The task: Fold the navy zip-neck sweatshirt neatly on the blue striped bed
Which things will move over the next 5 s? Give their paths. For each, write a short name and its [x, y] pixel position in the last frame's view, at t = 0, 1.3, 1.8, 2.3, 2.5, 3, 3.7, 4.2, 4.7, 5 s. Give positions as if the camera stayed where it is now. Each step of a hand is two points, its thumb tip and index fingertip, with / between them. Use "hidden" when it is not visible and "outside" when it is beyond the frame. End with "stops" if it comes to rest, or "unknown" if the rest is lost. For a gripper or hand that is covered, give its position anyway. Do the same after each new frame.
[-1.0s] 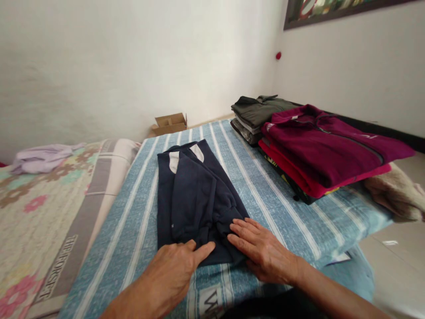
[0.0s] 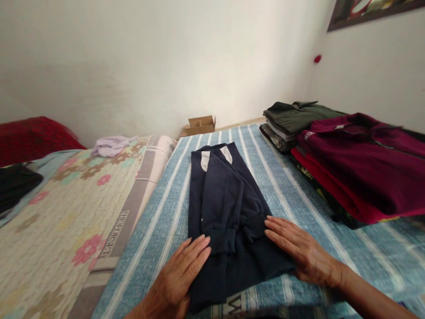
navy zip-neck sweatshirt: [229, 220] [221, 219] [218, 181] [220, 186] [221, 186] [221, 186] [225, 186] [225, 187] [222, 185] [221, 185]
right hand: [285, 259]/[265, 234] [289, 253]/[268, 256] [231, 155]/[231, 155] [229, 158]/[230, 159] [230, 160]/[231, 162] [231, 161]/[233, 163] [233, 159]/[235, 158] [223, 165]/[223, 159] [220, 169]/[220, 164] [220, 174]/[224, 166]

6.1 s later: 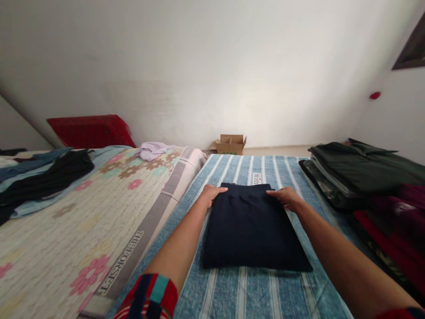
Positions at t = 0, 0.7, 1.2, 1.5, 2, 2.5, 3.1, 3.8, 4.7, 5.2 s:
navy zip-neck sweatshirt: [251, 229] [252, 174] [256, 255] [257, 256] [255, 257] [255, 257] [255, 258] [254, 255] [259, 258] [260, 259]
left hand: [229, 190]/[223, 191] [219, 158]/[219, 149] [199, 288]/[219, 285] [196, 279]/[215, 273] [251, 297]/[247, 253] [249, 295]/[248, 252] [278, 263]/[256, 230] unknown
right hand: [268, 192]/[272, 196] [292, 164]/[292, 157] [315, 313]/[292, 295] outside/[304, 294] outside/[269, 293] outside/[267, 292] [253, 220]/[246, 208] [240, 215]/[238, 202] [238, 211]/[242, 204] [241, 208]/[243, 203]

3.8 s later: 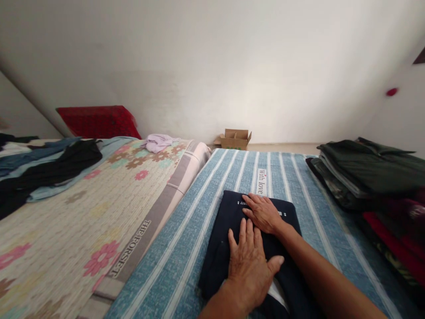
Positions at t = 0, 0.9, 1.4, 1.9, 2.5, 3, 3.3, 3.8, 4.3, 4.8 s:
navy zip-neck sweatshirt: [258, 248] [262, 252] [263, 253] [261, 235] [188, 233] [261, 193] [268, 222] [270, 219] [256, 236] [253, 233]
right hand: [244, 209]/[243, 197] [243, 205]/[246, 199] [246, 203]/[247, 198] [244, 194]/[241, 173] [189, 161]/[211, 140] [290, 200]/[296, 201] [290, 225]/[294, 230] [303, 224]/[305, 226] [303, 249]/[302, 253] [289, 235]/[301, 247]

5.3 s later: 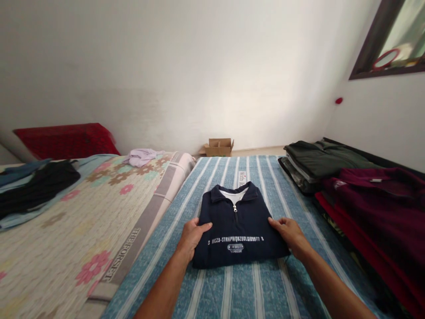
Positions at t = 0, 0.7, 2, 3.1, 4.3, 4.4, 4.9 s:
left hand: [214, 225]/[210, 222] [208, 208]/[205, 211] [247, 205]/[240, 195] [251, 210]/[243, 198] [249, 215]/[244, 201] [247, 213]/[244, 200] [245, 212]/[242, 199]
right hand: [268, 221]/[275, 230] [266, 216]/[269, 223] [269, 215]/[269, 217] [261, 201]/[255, 203] [242, 214]/[242, 203] [242, 215]/[245, 205] [244, 215]/[247, 207]

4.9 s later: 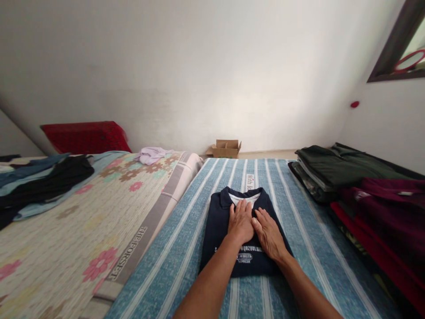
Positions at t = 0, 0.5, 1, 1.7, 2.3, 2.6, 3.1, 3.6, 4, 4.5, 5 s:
navy zip-neck sweatshirt: [244, 232] [244, 233] [245, 233] [245, 232] [245, 233] [246, 232] [250, 226] stops
left hand: [253, 217]/[250, 203] [253, 214]/[251, 205] [248, 224]/[241, 210] [247, 225]/[242, 211] [247, 224]/[242, 210] [247, 223]/[242, 210] [251, 225]/[239, 211] [254, 225]/[241, 211] [254, 221]/[232, 206] [253, 223]/[233, 207] [252, 225]/[232, 207]

